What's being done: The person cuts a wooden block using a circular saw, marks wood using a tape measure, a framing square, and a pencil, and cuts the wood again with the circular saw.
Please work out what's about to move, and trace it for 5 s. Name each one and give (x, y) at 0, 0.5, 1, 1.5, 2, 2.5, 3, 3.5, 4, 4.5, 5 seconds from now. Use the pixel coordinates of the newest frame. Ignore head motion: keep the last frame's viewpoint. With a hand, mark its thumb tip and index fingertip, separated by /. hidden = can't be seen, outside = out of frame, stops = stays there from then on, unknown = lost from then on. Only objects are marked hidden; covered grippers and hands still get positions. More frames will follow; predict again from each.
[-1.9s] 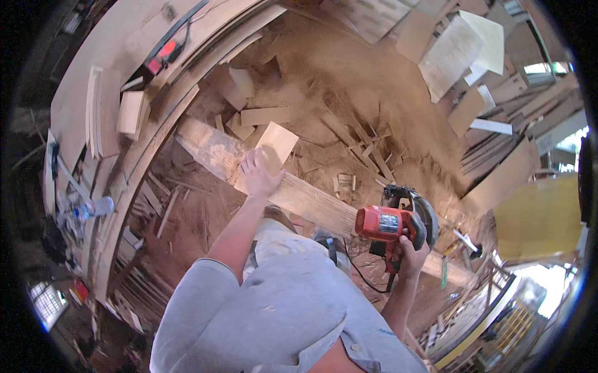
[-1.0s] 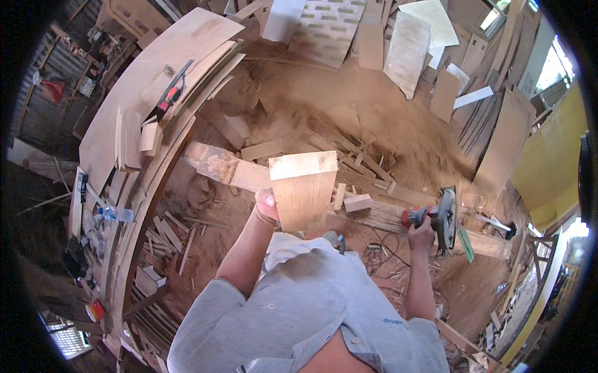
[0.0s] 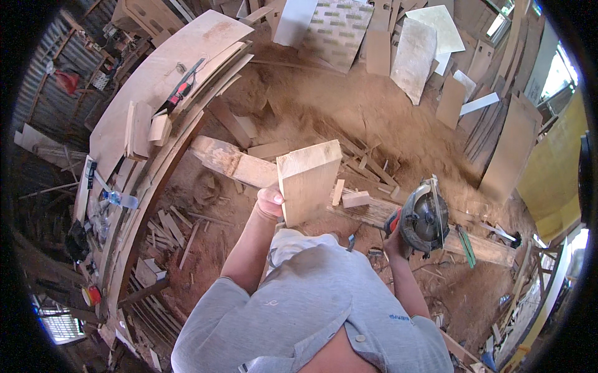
light wooden block: (308, 181) (267, 170) (251, 163) (251, 162) (250, 162) (252, 163) stops
red circular saw: (420, 220) (426, 217) (357, 165) (280, 131) (278, 132) (282, 135) (281, 134) stops
left hand: (278, 198)/(315, 170) (279, 178)/(255, 158) (266, 167)/(244, 152) (248, 159)/(225, 167) (242, 159)/(220, 168) (237, 161)/(217, 172) stops
right hand: (391, 235)/(401, 210) (394, 234)/(407, 211) (368, 153)/(370, 159) (288, 113)/(289, 122) (284, 115)/(286, 122) (290, 117)/(292, 123) (289, 116)/(292, 122) (287, 114)/(291, 120) stops

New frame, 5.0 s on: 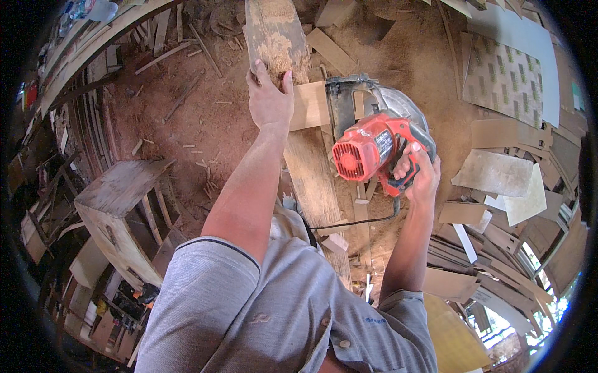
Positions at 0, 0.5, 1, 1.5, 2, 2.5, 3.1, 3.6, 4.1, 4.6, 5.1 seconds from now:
light wooden block: (309, 104) (310, 108) (311, 111) (310, 115) (310, 118) (311, 121) (312, 124) (313, 128) (314, 139) (314, 138) (308, 121)

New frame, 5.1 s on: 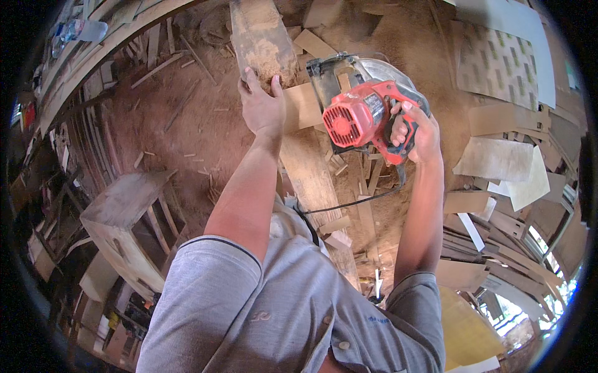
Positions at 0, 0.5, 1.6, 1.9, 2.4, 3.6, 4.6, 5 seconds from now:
light wooden block: (300, 107) (298, 82) (446, 310) outside outside (369, 321) (329, 268) (308, 186)
red circular saw: (369, 108) (371, 115) (351, 295) (356, 300) (349, 286) (350, 300) stops
left hand: (277, 77)/(246, 69) (273, 61)/(244, 55) (351, 248)/(418, 196) (350, 337)/(409, 296) (337, 353)/(396, 319) (354, 268)/(384, 237) (318, 187)/(298, 139) (290, 100)/(291, 99)
right hand: (407, 102)/(398, 110) (408, 116)/(397, 123) (347, 291)/(354, 292) (337, 281)/(350, 286) (324, 263)/(346, 268) (317, 272)/(335, 286) (302, 256)/(316, 238) (313, 192)/(323, 179)

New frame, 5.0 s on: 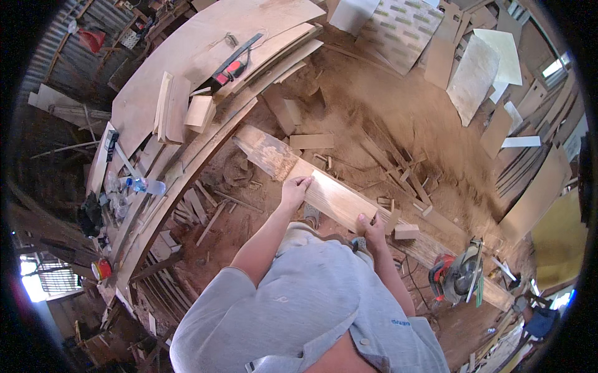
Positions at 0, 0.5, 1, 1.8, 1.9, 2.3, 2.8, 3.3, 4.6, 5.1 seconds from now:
red and black tape measure: (235, 69) (235, 69) (240, 64) (327, 202) (334, 204) (363, 219) (372, 223) (373, 227) (365, 226) (368, 224)
green and black pencil: hidden hidden hidden (233, 73) (233, 73) (233, 73) (233, 73) hidden (374, 223) (377, 222)
left hand: (309, 178)/(310, 178) (253, 89)/(247, 87) (249, 69)/(237, 62) (319, 200)/(320, 200) (316, 195)/(316, 194) (309, 183)/(306, 182) (318, 187)/(315, 185) (246, 74)/(233, 73) (334, 212)/(350, 193) (345, 201)/(350, 184)
right hand: (360, 216)/(363, 207) (357, 215)/(367, 214) (359, 229)/(371, 228) (314, 205)/(329, 198) (321, 204)/(337, 201) (353, 216)/(370, 215) (367, 225)/(376, 221) (369, 227)/(376, 222) (361, 224)/(372, 220) (367, 220)/(375, 218)

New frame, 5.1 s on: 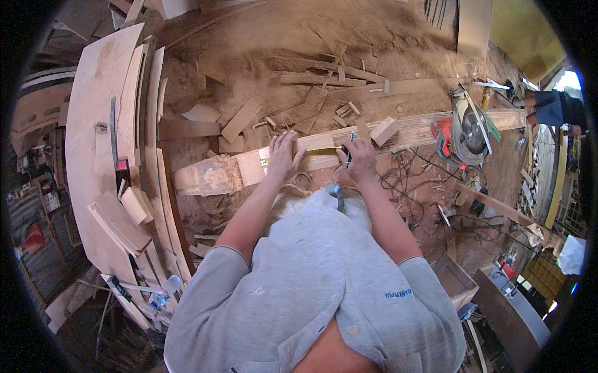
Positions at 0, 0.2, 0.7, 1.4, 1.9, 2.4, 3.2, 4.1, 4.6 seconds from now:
green and black pencil: (351, 140) (347, 146) (351, 162) (343, 167) (331, 164) (340, 161) (349, 150) (328, 159) (326, 160)
left hand: (307, 153)/(297, 135) (305, 150)/(295, 133) (312, 150)/(298, 134) (309, 149)/(297, 134) (288, 155)/(287, 138) (296, 155)/(294, 149) (290, 152)/(285, 138) unknown
right hand: (341, 152)/(346, 144) (336, 152)/(341, 145) (336, 158)/(332, 155) (326, 165)/(322, 157) (313, 166)/(311, 159) (319, 161)/(319, 153) (336, 154)/(337, 143) (306, 160)/(303, 156) (306, 161)/(303, 158)

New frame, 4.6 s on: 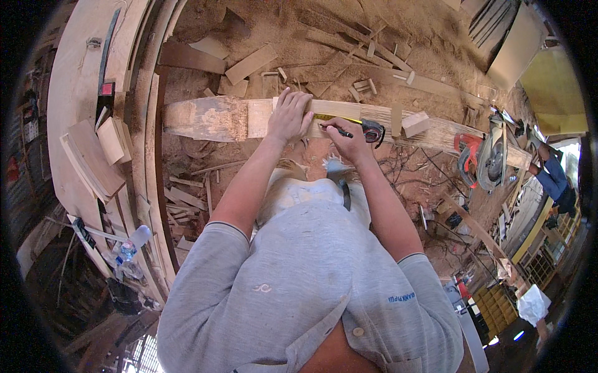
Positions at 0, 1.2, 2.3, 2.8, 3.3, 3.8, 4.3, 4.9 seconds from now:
red and black tape measure: (372, 131) (365, 128) (106, 64) (114, 60) stops
metal framing square with red and black handle: (105, 55) (105, 55) (105, 55) (121, 49) (133, 34) (311, 123) stops
green and black pencil: (339, 131) (371, 129) (362, 127) (368, 139) (387, 120) (331, 158) (327, 169) (347, 156)
left hand: (311, 112)/(310, 96) (306, 109)/(303, 89) (122, 53)/(104, 67) (125, 73)/(130, 87) (94, 83)/(98, 76) (293, 83)/(295, 82) (297, 91)/(290, 85) (298, 92)/(290, 84)
right hand: (329, 128)/(326, 123) (358, 129)/(369, 116) (348, 134)/(358, 108) (358, 142)/(367, 123) (372, 117)/(378, 106) (317, 159)/(324, 150) (318, 172)/(322, 164) (339, 150)/(341, 144)

